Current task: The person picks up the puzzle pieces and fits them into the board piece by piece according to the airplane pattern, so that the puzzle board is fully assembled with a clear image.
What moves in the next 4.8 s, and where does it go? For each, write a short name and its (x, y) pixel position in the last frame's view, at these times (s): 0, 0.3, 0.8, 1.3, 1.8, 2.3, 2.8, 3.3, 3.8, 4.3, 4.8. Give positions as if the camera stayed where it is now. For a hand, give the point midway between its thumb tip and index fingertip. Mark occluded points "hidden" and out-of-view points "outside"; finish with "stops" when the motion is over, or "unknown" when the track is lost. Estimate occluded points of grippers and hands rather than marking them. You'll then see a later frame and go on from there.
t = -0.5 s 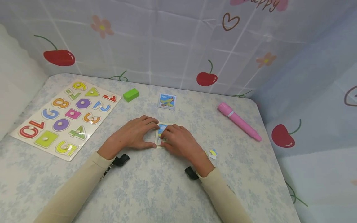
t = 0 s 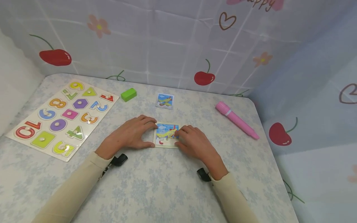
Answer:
yellow and red jigsaw piece: hidden hidden hidden (201, 153) (196, 151) (184, 144) (172, 140) (166, 141) stops
right hand: (177, 141) (186, 143) (198, 150) (201, 155) (197, 152) (185, 146) (175, 141) (170, 143) (168, 143) (173, 143) (190, 140)

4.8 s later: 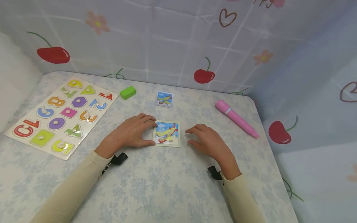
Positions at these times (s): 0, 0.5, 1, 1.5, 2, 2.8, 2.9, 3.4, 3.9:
yellow and pale blue jigsaw piece: hidden hidden (211, 150) (210, 151) (204, 148) (184, 141) (182, 140) (175, 140) (174, 140)
right hand: (190, 138) (204, 144) (212, 152) (212, 153) (205, 150) (186, 143) (184, 142) (177, 142) (176, 142)

